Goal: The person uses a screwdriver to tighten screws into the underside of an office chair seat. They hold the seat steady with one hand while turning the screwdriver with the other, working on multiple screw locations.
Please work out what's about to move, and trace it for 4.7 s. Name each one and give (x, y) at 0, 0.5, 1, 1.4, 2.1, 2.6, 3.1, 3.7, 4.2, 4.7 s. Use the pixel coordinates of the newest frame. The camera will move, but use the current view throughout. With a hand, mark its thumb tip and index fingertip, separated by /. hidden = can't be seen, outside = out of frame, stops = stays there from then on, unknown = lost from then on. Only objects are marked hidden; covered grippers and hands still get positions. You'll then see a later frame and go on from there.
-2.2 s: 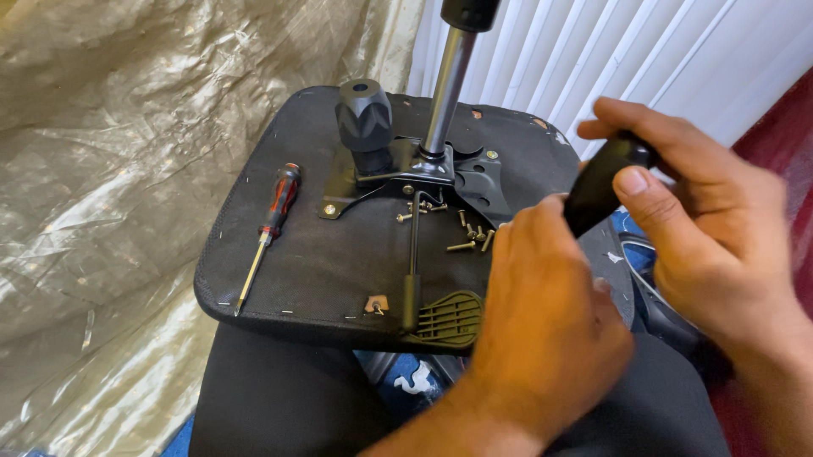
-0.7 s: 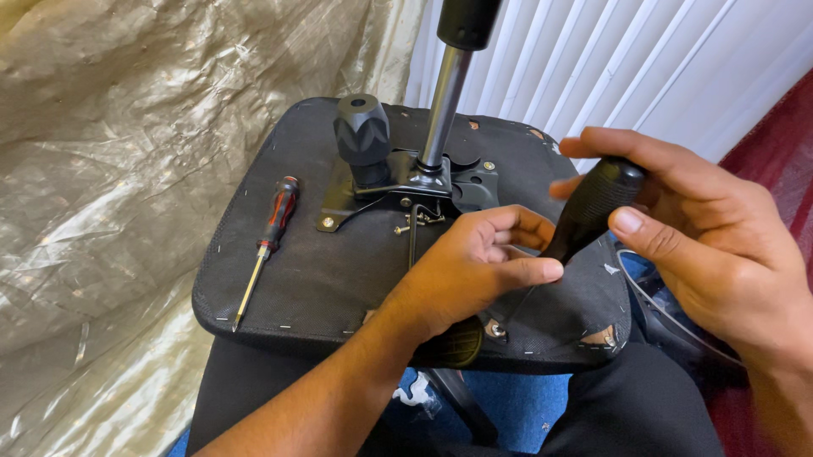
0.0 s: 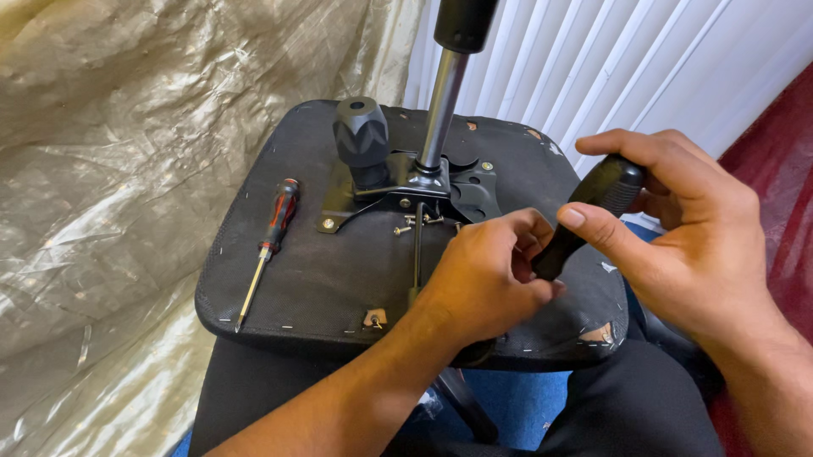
left hand: (561, 290)/(547, 252) (545, 291)/(557, 263) (566, 296)/(544, 245) (547, 285)/(551, 246) (547, 271)/(548, 230) (557, 282)/(550, 249) (549, 266)/(552, 242) (550, 288)/(555, 255) (563, 293)/(563, 257) (555, 274)/(552, 230)
right hand: (569, 216)/(584, 152) (603, 219)/(588, 144) (572, 220)/(577, 159) (581, 228)/(579, 149) (598, 210)/(578, 138) (568, 217)/(582, 146) (613, 199)/(588, 138) (605, 216)/(592, 162) (589, 222)/(595, 163) (594, 211)/(598, 147)

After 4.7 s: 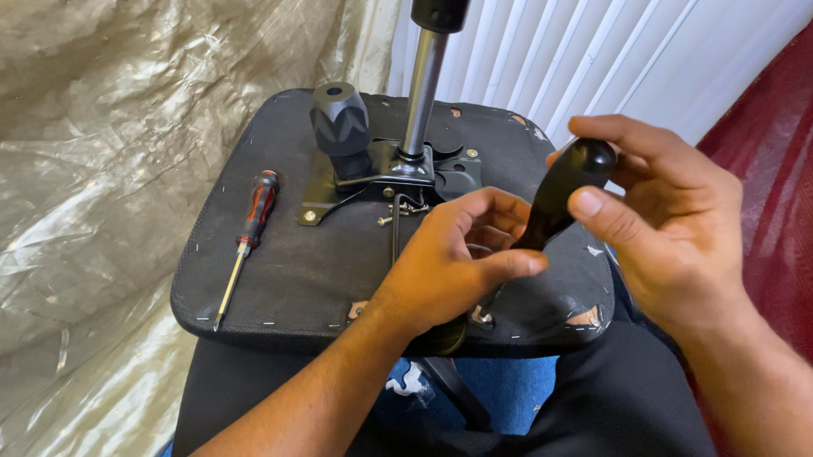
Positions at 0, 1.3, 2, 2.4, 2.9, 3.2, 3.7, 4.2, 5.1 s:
left hand: (538, 264)/(535, 220) (528, 253)/(548, 227) (533, 266)/(537, 228) (533, 278)/(534, 235) (530, 273)/(533, 239) (526, 257)/(545, 228) (537, 272)/(539, 240) (539, 271)/(553, 237) (540, 270)/(547, 230)
right hand: (575, 199)/(579, 133) (573, 203)/(588, 123) (566, 209)/(590, 128) (559, 206)/(597, 133) (556, 216)/(567, 153) (574, 193)/(595, 107) (560, 200)/(584, 124) (568, 188)/(585, 116) (577, 186)/(584, 117)

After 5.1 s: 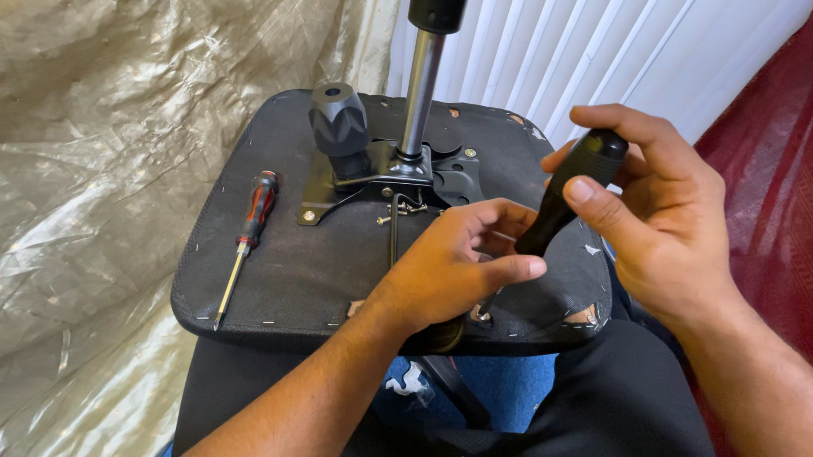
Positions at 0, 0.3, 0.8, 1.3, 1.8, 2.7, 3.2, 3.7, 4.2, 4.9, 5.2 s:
left hand: (538, 269)/(544, 230) (544, 269)/(544, 227) (522, 250)/(546, 236) (531, 263)/(539, 232) (509, 265)/(541, 229) (495, 269)/(531, 257) (500, 269)/(532, 255) (527, 278)/(534, 262) (537, 274)/(534, 246) (531, 258)/(538, 234) (532, 264)/(533, 226)
right hand: (573, 186)/(580, 117) (563, 193)/(576, 127) (585, 185)/(584, 116) (555, 201)/(569, 124) (562, 188)/(594, 110) (584, 182)/(591, 108) (581, 185)/(588, 108) (540, 195)/(575, 118) (553, 186)/(572, 119) (569, 182)/(581, 115) (565, 182)/(576, 121)

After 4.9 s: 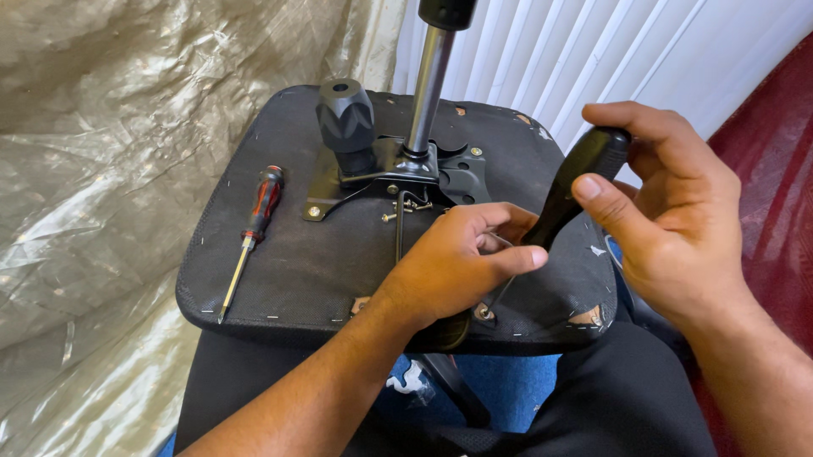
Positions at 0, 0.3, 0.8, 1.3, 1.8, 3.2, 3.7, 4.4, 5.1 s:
left hand: (537, 258)/(544, 235) (538, 265)/(539, 226) (529, 268)/(543, 234) (526, 258)/(546, 228) (535, 269)/(545, 235) (527, 249)/(538, 208) (531, 267)/(542, 233) (534, 272)/(545, 236) (526, 276)/(541, 243)
right hand: (578, 183)/(591, 115) (573, 182)/(586, 122) (570, 191)/(593, 124) (588, 191)/(594, 107) (562, 193)/(593, 122) (571, 197)/(588, 112) (577, 191)/(599, 124) (601, 171)/(591, 104) (596, 195)/(586, 110)

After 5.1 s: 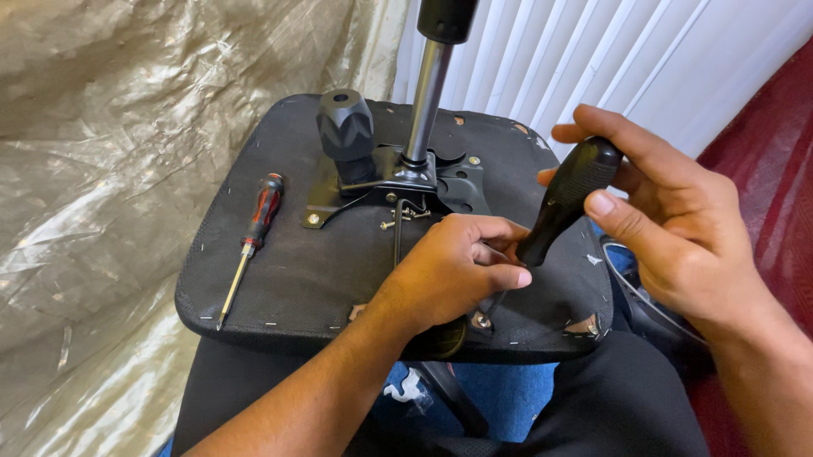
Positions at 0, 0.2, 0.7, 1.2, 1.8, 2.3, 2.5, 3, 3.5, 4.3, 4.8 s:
black-handled screwdriver: (553, 220) (550, 221) (558, 220) (562, 223) (559, 225) (549, 224) (551, 226) (566, 229) (567, 235) (555, 235) (562, 236)
left hand: (525, 282)/(540, 249) (533, 283)/(540, 246) (530, 264)/(548, 246) (524, 274)/(528, 203) (513, 288)/(529, 254) (511, 291)/(523, 262) (510, 291)/(524, 266) (516, 302)/(536, 284) (515, 303)/(531, 299) (518, 304)/(516, 289) (517, 303)/(525, 292)
right hand: (594, 203)/(583, 120) (574, 205)/(578, 118) (592, 198)/(573, 135) (614, 187)/(585, 130) (599, 197)/(581, 130) (577, 217)/(569, 128) (563, 213)/(572, 133) (589, 211)/(609, 126) (573, 207)/(610, 142) (550, 217)/(579, 142) (576, 213)/(594, 144)

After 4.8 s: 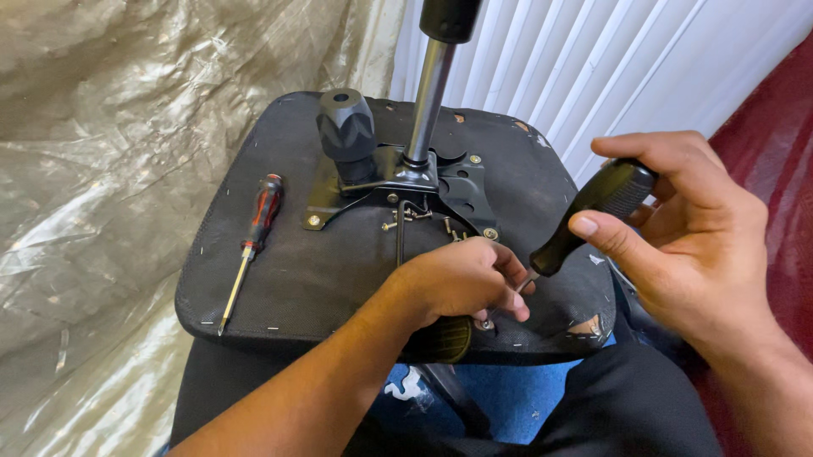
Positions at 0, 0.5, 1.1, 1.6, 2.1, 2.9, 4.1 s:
left hand: (518, 305)/(526, 293) (523, 316)/(526, 295) (526, 298)/(528, 292) (533, 297)/(531, 296) stops
right hand: (581, 214)/(600, 144) (591, 203)/(589, 146) (593, 200)/(591, 139) (579, 212)/(591, 140) (567, 221)/(580, 135) (570, 215)/(588, 140) (573, 207)/(579, 139)

